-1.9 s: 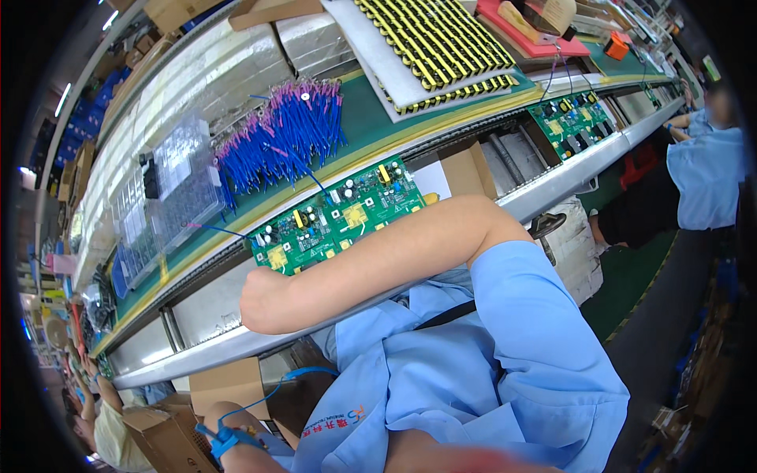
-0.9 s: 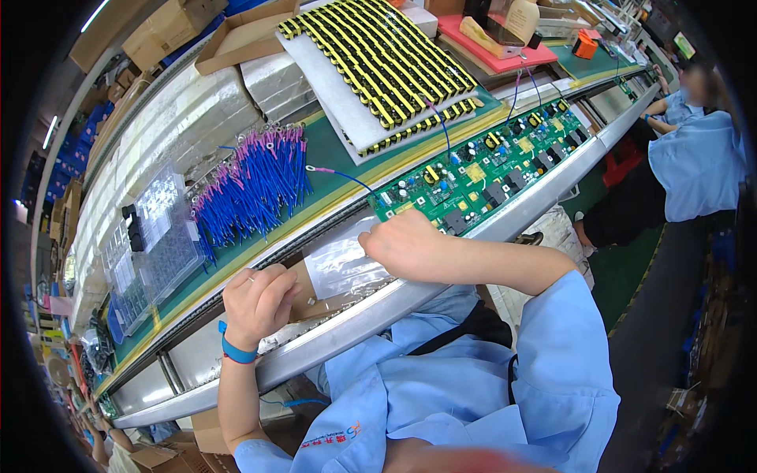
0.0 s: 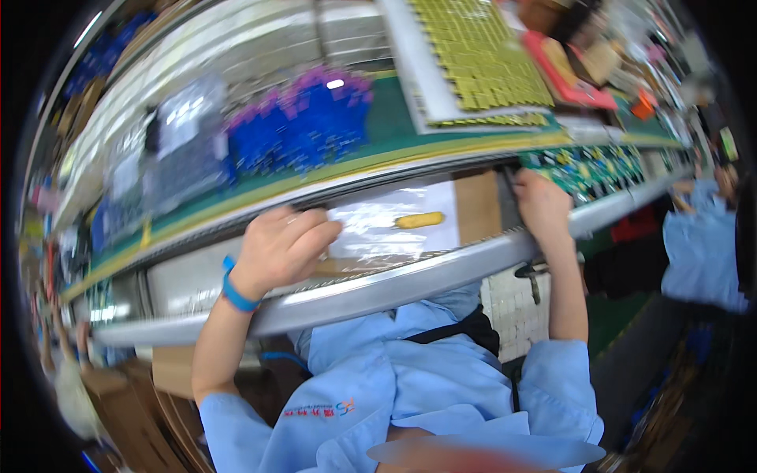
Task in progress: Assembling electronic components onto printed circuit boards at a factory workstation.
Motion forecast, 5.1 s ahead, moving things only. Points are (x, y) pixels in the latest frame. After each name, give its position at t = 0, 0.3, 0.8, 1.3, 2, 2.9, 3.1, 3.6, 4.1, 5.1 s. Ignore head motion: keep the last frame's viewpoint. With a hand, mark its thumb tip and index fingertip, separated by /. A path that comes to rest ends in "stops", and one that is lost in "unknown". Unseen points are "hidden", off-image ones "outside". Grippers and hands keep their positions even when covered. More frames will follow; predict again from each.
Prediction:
green circuit board: (562, 175) (615, 172) (625, 165) (600, 175) stops
green circuit board: (104, 302) (104, 302) (136, 288) (145, 288) (282, 253) (340, 232) stops
black relay: hidden hidden hidden hidden hidden hidden hidden (128, 183) (302, 260) (300, 273)
black relay: hidden hidden hidden hidden hidden hidden hidden hidden (328, 112) (378, 250)
left hand: (323, 242)/(336, 224) (341, 246)/(343, 229) (86, 279)/(81, 283) (107, 307)/(104, 316) (232, 295)/(193, 262) (159, 146)/(156, 124) (152, 147)/(148, 121) (117, 165)/(120, 147) (303, 278)/(306, 234) (257, 267)/(269, 227)
right hand: (522, 187)/(523, 184) (563, 174)/(564, 170) (581, 164)/(584, 163) (548, 122)/(550, 117) (375, 87)/(375, 80) (152, 120)/(146, 109) (154, 118)/(157, 105) (149, 106)/(147, 93) (329, 101)/(311, 103) (384, 268)/(354, 239)

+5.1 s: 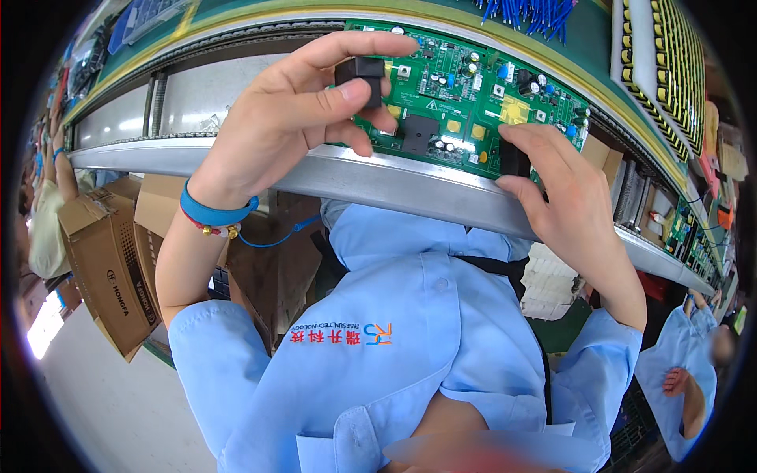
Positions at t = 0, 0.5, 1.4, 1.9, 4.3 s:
black relay: (360, 82) (341, 74) (360, 124) stops
black relay: hidden hidden (615, 160) (616, 184) (555, 177)
left hand: (382, 96)/(403, 50) (351, 104)/(373, 60) (336, 139)/(372, 97) (330, 144)/(367, 101) unknown
right hand: (511, 180)/(508, 129) (502, 177)/(501, 119) (636, 140)/(596, 113) (641, 173)/(611, 156) (549, 198)/(559, 156)

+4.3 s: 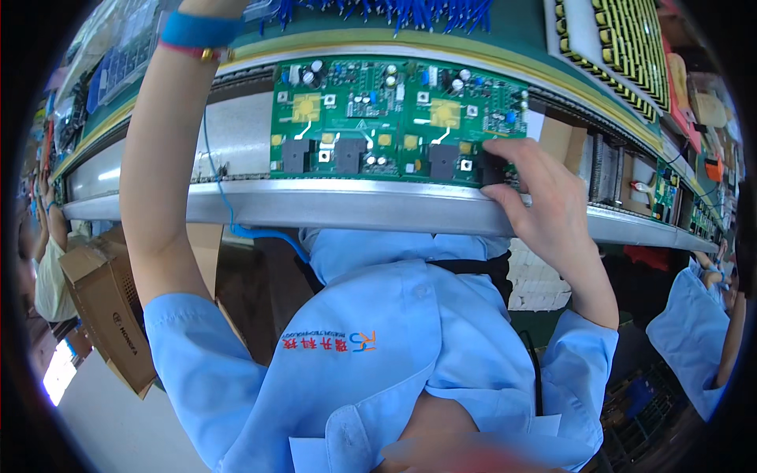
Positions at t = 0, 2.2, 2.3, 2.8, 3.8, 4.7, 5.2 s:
blue wire with ring terminal: hidden (296, 20) (300, 17) (376, 68) (468, 58) stops
blue wire with ring terminal: hidden hidden hidden hidden (300, 62) (305, 50) (307, 44)
yellow and black transformer: hidden hidden hidden hidden (567, 122) (511, 126) (433, 88)

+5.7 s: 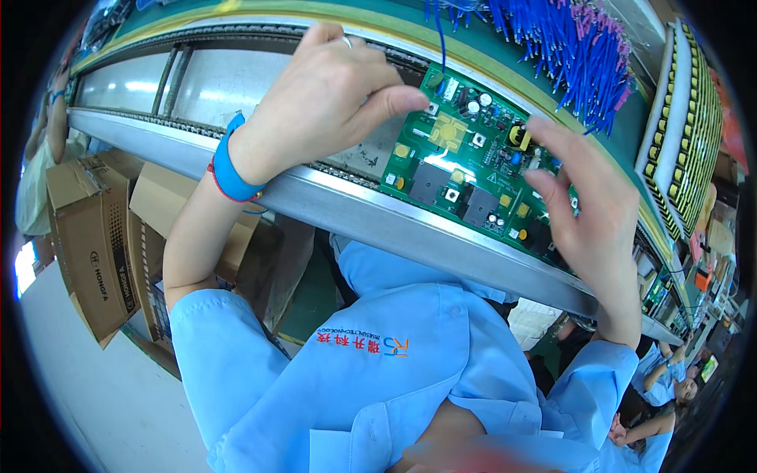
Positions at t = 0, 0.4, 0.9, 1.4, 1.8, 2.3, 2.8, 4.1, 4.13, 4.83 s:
green circuit board: (511, 175) (557, 203) (618, 253) (636, 265) (648, 281) (659, 292) stops
left hand: (406, 101)/(392, 92) (470, 156)/(454, 134) (569, 224)/(561, 204) (533, 192)/(538, 178) outside outside outside unknown
right hand: (536, 178)/(534, 133) (476, 271)/(481, 256) (544, 249)/(550, 240) (585, 256)/(592, 256) (608, 265)/(613, 263) (627, 276)/(632, 274) (631, 263)/(634, 262) unknown

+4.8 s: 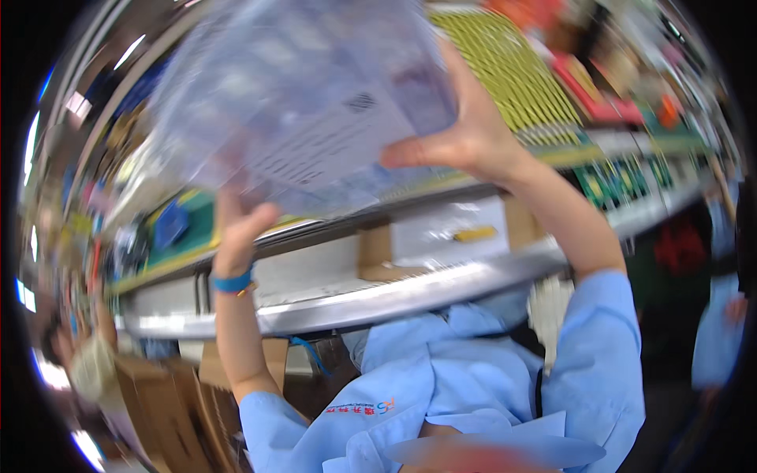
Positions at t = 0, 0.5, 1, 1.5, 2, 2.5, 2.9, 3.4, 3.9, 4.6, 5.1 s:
clear plastic tray lid: (307, 112) (667, 296) (565, 288) (549, 289) stops
empty clear plastic tray: (319, 136) (661, 301) (562, 291) (550, 290) stops
tray of black relays: hidden hidden hidden hidden outside (279, 462) (277, 461) (266, 447) (187, 330) (252, 177) (253, 193)
clear plastic lid with white label: hidden hidden hidden hidden outside (269, 464) (269, 463) (255, 445) (169, 330) (240, 164) (210, 169)
left hand: (270, 203)/(229, 151) (317, 141)/(314, 101) (352, 165)/(341, 127) (392, 185)/(390, 160) (324, 266)/(316, 229) (232, 463)/(229, 465) (268, 472)/outside (251, 460)/(255, 456) (159, 347)/(171, 334) (228, 164)/(240, 171) (227, 205)/(194, 176)
right hand: (388, 157)/(398, 41) (657, 323)/(658, 318) (552, 294)/(561, 299) (663, 277)/(661, 271) (522, 155)/(503, 125) (431, 213)/(401, 205) (442, 240)/(413, 239) (442, 232)/(416, 229) (288, 230)/(273, 212) (275, 171)/(289, 163) (221, 151)/(230, 141)

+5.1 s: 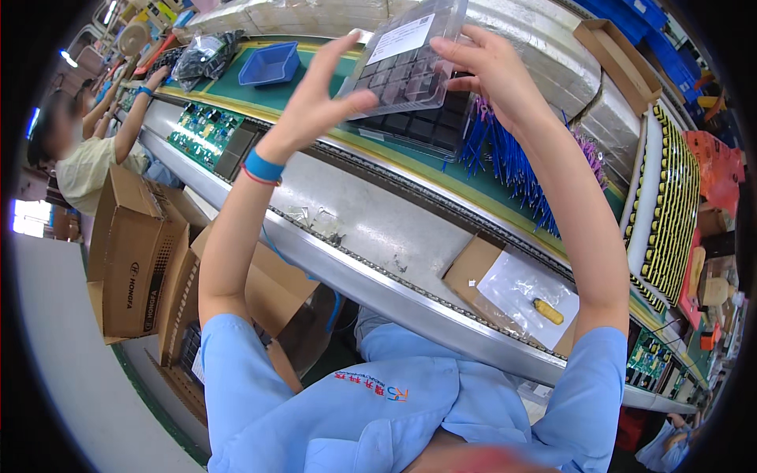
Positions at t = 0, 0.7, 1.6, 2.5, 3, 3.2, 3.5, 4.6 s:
tray of black relays: (414, 116) (405, 83) (404, 111) stops
clear plastic lid with white label: (402, 53) (307, 58) (294, 92) stops
tray of black relays: (207, 371) (207, 371) (212, 362) (197, 372) (201, 357) (200, 363) (199, 366) (415, 355)
yellow utility knife: (549, 311) (549, 311) (549, 311) (539, 305) (542, 304) (540, 303) (541, 302) (530, 339)
left hand: (375, 103)/(354, 36) (277, 64)/(294, 65) (193, 344)/(192, 348) (156, 366)/(173, 376) (185, 355)/(194, 368) (179, 362)/(180, 370) (170, 357)/(172, 354) (377, 397)/(363, 325)
right hand: (429, 45)/(433, 39) (412, 125)/(414, 87) (516, 286)/(498, 262) (540, 309)/(546, 300) (544, 314)/(551, 302) (544, 312)/(549, 302) (546, 313)/(549, 302) (541, 338)/(548, 328)

